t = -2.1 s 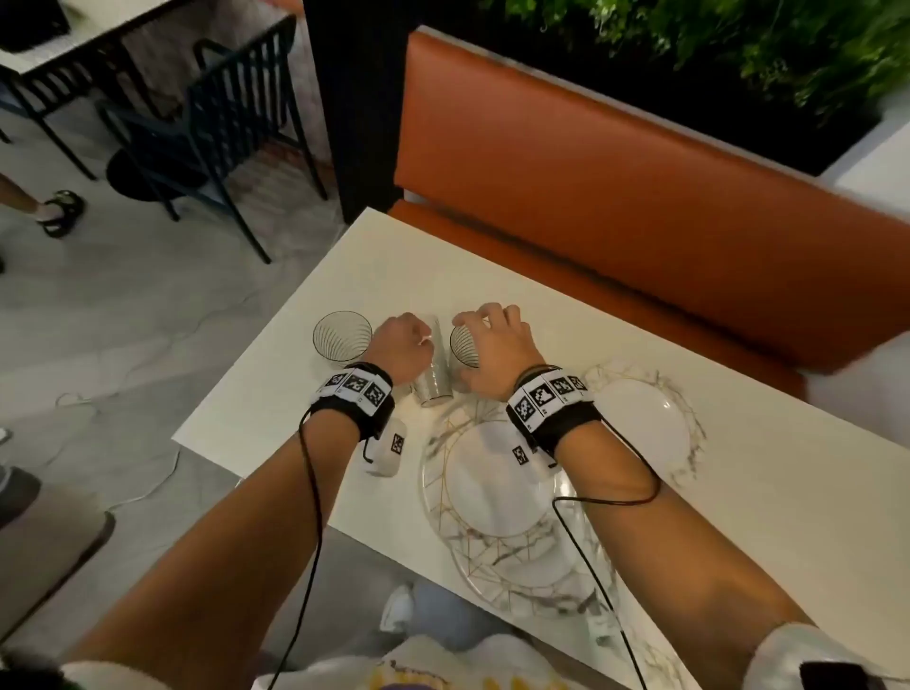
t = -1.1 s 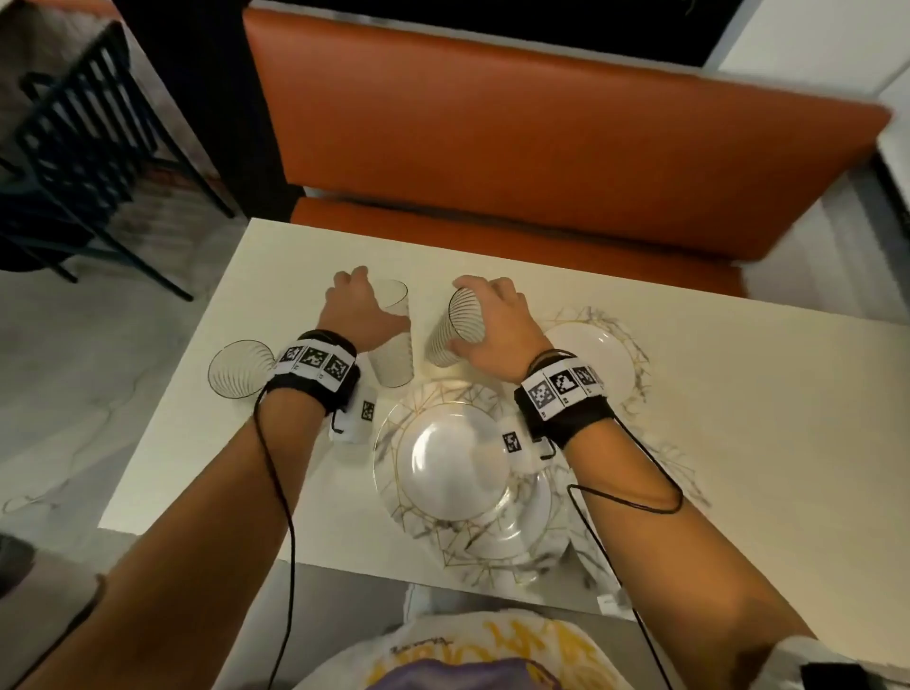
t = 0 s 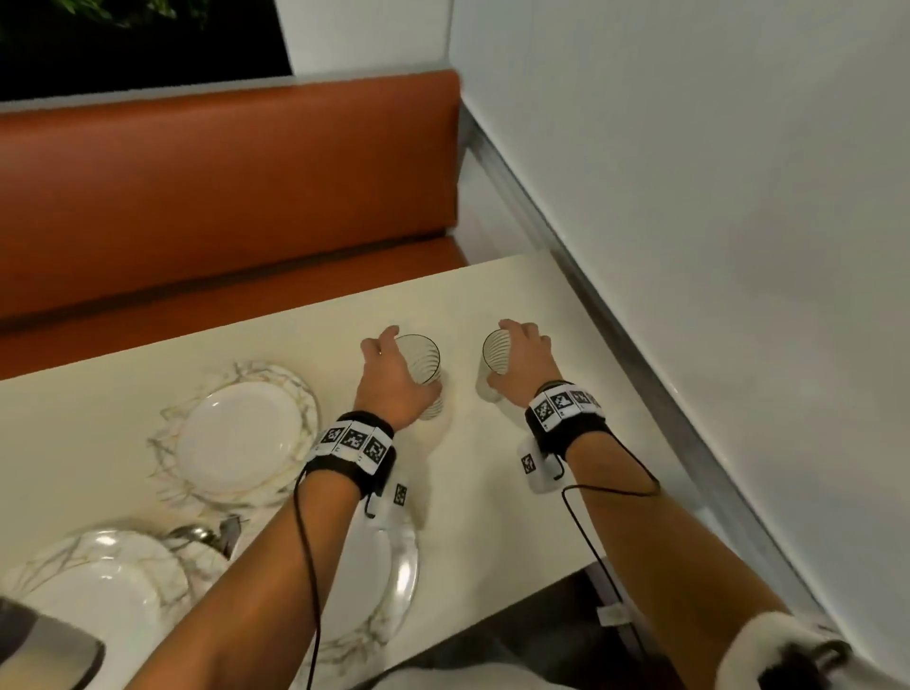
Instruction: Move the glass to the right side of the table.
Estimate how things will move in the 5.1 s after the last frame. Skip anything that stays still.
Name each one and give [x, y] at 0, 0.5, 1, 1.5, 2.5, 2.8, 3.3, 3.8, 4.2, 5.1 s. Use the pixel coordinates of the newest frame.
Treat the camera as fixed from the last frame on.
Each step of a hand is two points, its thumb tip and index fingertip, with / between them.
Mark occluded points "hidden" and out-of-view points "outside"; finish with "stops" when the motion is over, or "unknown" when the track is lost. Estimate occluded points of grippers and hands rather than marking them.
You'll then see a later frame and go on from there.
ribbed clear glass: [419, 367] [489, 315] [512, 292] stops
ribbed clear glass: [496, 360] [545, 297] [554, 280] stops
ribbed clear glass: outside outside outside outside outside outside outside outside [383, 356] [534, 329]
ribbed clear glass: outside outside outside outside outside outside outside [161, 400] [469, 350] [579, 324]
left hand: [441, 386]/[395, 332] [516, 331]/[480, 286] [529, 311]/[499, 262] [483, 338]/[464, 308] outside outside outside outside [405, 371]/[353, 325] [560, 347]/[515, 305]
right hand: [491, 378]/[505, 326] [534, 302]/[576, 259] [555, 281]/[580, 254] [530, 287]/[526, 267] outside outside outside [58, 473]/[108, 377] [451, 376]/[491, 324] [567, 341]/[605, 309]

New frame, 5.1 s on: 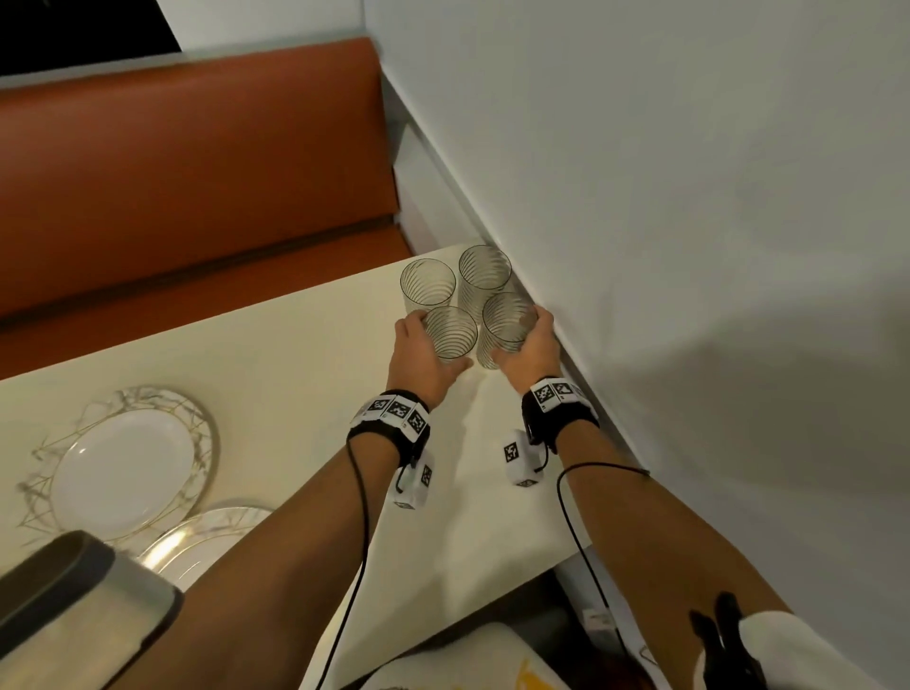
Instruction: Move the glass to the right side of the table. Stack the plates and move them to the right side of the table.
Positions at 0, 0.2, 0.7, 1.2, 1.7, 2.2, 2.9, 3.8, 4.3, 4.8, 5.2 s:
white marble-rimmed plate: [218, 613] [218, 613] [218, 613] [220, 616] [78, 581] outside outside outside outside outside outside
white marble-rimmed plate: [121, 471] [121, 471] [121, 471] [121, 471] [121, 471] [142, 467] [149, 416] outside hidden hidden hidden
white marble-rimmed plate: [206, 558] [206, 558] [206, 558] [206, 558] [206, 558] [206, 558] [206, 558] [206, 558] [206, 558] outside outside
left hand: [471, 361]/[423, 315] [474, 369]/[420, 316] [299, 447]/[306, 436] [12, 631]/[24, 619] outside/[22, 601] outside outside outside outside outside outside
right hand: [487, 351]/[529, 311] [487, 355]/[531, 319] [400, 447]/[389, 440] [272, 541]/[286, 521] [201, 471]/[184, 474] [165, 476]/[174, 454] [160, 358]/[161, 370] [8, 518]/[13, 491] outside/[1, 574] outside outside

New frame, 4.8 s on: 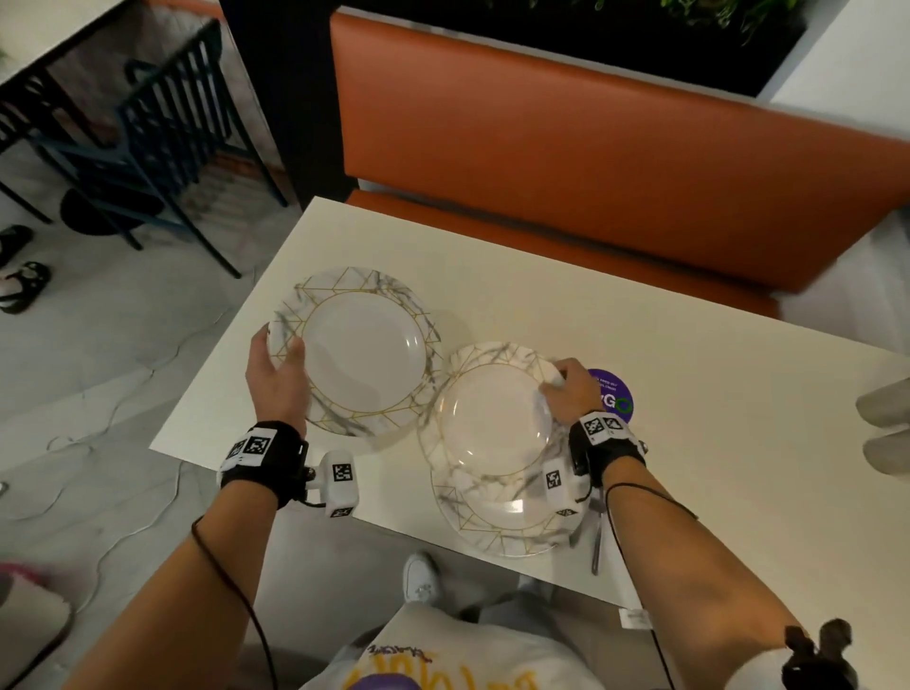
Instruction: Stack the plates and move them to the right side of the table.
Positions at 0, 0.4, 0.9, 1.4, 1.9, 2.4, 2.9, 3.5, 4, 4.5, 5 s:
white marble-rimmed plate: [361, 350] [376, 352] [431, 368] [430, 381] [404, 384] [403, 372] [504, 398] [714, 454] [863, 531] [896, 544] outside
white marble-rimmed plate: [493, 418] [502, 381] [434, 376] hidden hidden hidden hidden hidden hidden hidden hidden
white marble-rimmed plate: [508, 495] [508, 495] [508, 495] [508, 495] [513, 461] [541, 400] [500, 401] hidden hidden hidden hidden
left hand: [299, 336]/[282, 321] [323, 330]/[307, 309] [354, 341]/[357, 342] [387, 360]/[366, 344] [361, 366]/[345, 347] [359, 347]/[350, 331] [433, 349]/[440, 344] [665, 399]/[636, 390] [802, 477]/[763, 458] [837, 502]/[796, 468] [855, 507]/[831, 479]
right hand: [546, 387]/[550, 372] [561, 334]/[559, 318] [513, 363]/[503, 335] [566, 407]/[563, 394] [557, 425]/[566, 423] [604, 357]/[596, 350] [573, 403]/[578, 382] [768, 472]/[782, 454] outside outside outside

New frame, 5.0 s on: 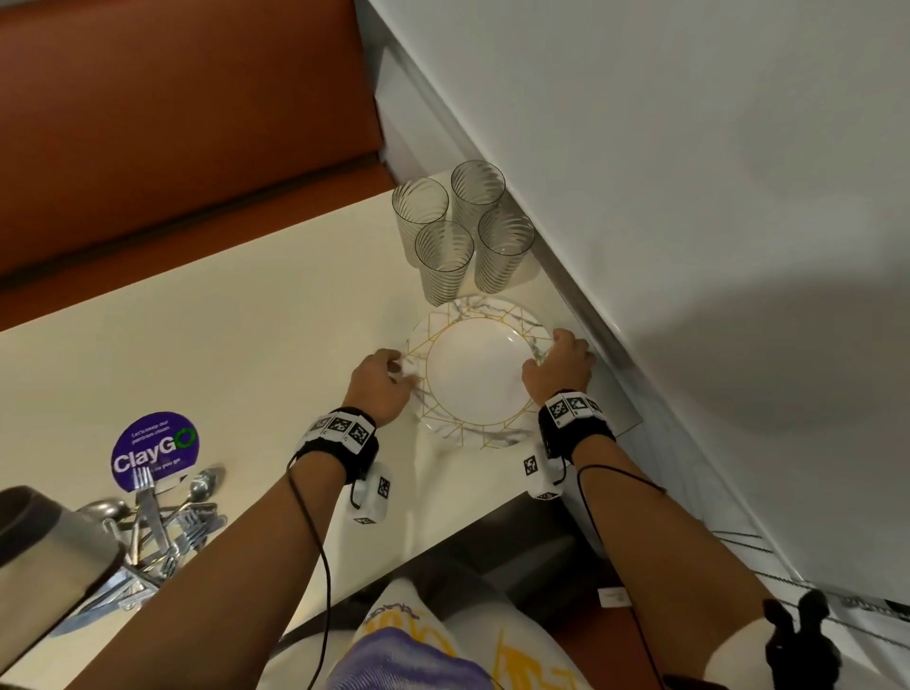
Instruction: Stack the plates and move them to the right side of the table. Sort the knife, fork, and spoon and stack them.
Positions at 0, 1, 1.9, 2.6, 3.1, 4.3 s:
white marble-rimmed plate: [479, 370] [462, 383] stops
silver table knife: hidden [116, 612] [4, 631] outside outside outside
left hand: [414, 376]/[398, 357] [66, 567]/[67, 562] outside outside outside outside
right hand: [533, 368]/[553, 339] [153, 530]/[135, 541] [157, 566]/[134, 568] [99, 589]/[95, 567] [98, 591]/[96, 572] [47, 547]/[30, 550]

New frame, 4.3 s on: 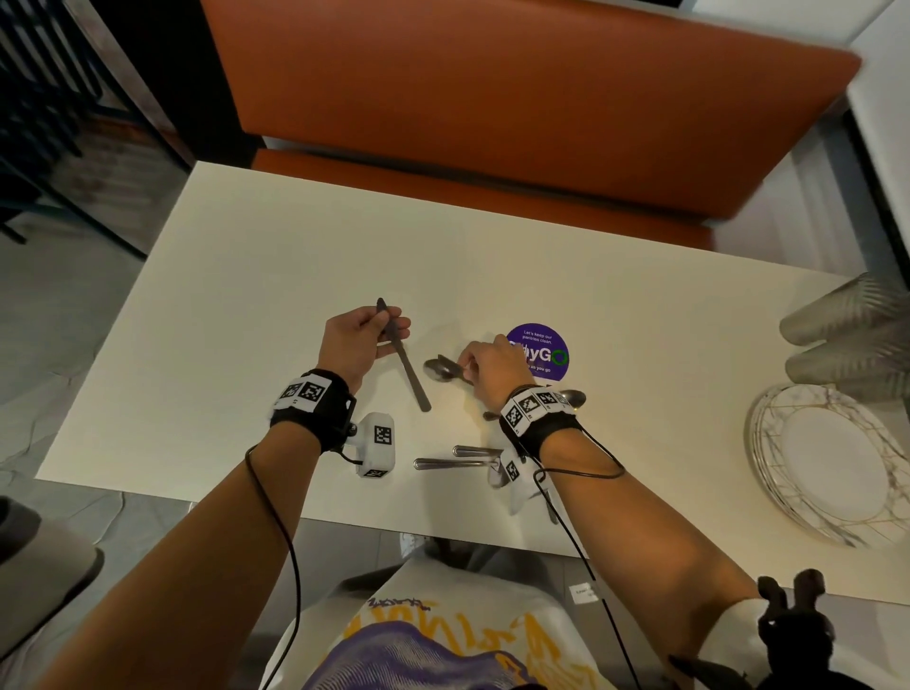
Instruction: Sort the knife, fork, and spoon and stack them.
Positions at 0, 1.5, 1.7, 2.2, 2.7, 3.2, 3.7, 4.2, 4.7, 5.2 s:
silver table knife: [404, 356] [457, 310] [419, 320] [413, 318] [407, 317] [409, 320] [448, 328] [458, 331] [471, 337] [504, 342]
silver table knife: [482, 385] [482, 385] [482, 385] [489, 387] [495, 380] [494, 325] [456, 331] [462, 332] [475, 339] [509, 345]
left hand: [382, 318]/[396, 318] [445, 317]/[456, 351] [413, 326]/[425, 357] [406, 322]/[424, 353] [398, 333]/[415, 344] [405, 328]/[419, 344] [444, 333]/[463, 345] [456, 340]/[470, 352] [465, 347]/[483, 356] [491, 353]/[490, 380]
right hand: [471, 374]/[460, 368] [486, 302]/[480, 300] [488, 374]/[479, 379] [494, 389]/[499, 385] [498, 393]/[490, 369] [494, 319]/[494, 318] [463, 313]/[463, 312] [485, 295]/[483, 286] [493, 305]/[494, 278] [525, 322]/[531, 304]

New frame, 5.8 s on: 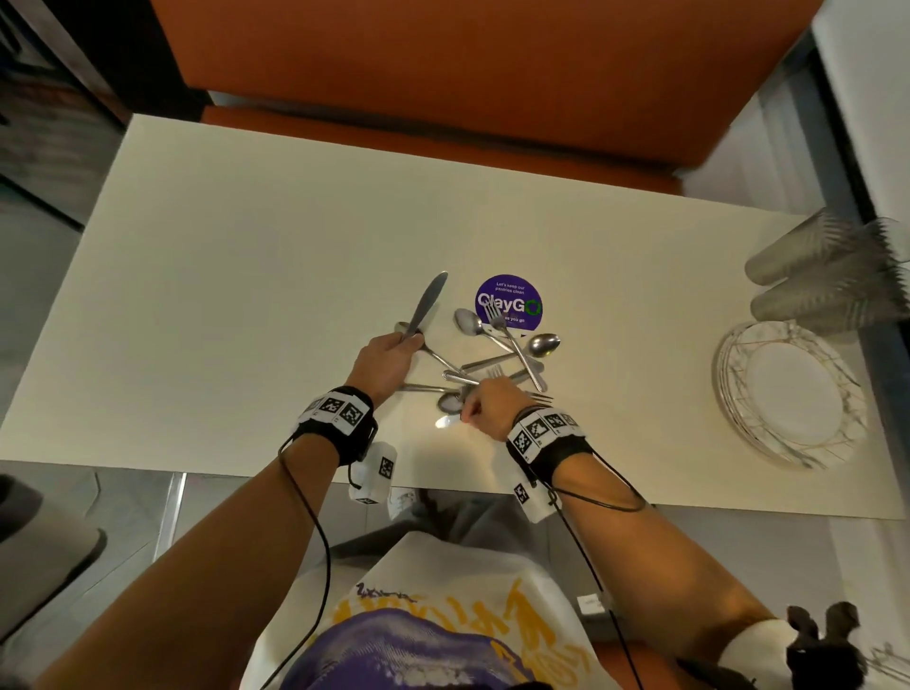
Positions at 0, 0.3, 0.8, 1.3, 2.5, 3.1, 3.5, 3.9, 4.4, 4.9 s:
silver table knife: [415, 322] [413, 325] [406, 328] [403, 308] [467, 313] [459, 295] [467, 288] [502, 270] [508, 280] [507, 281]
silver table knife: [466, 411] [465, 400] [463, 403] [459, 333] [471, 313] hidden hidden hidden hidden hidden
left hand: [419, 333]/[421, 355] [417, 334]/[415, 361] [400, 345]/[403, 366] [395, 324]/[402, 341] [453, 326]/[459, 350] [412, 322]/[421, 332] [401, 298]/[419, 302] [464, 277]/[466, 266] [468, 279]/[468, 275] [465, 279]/[467, 276]
right hand: [470, 420]/[465, 425] [474, 405]/[464, 397] [465, 394]/[464, 394] [453, 320]/[460, 315] [497, 269]/[485, 263] [513, 260]/[504, 259] [527, 274]/[521, 271] [556, 270]/[555, 268] [555, 276]/[550, 282] [552, 293]/[548, 287]

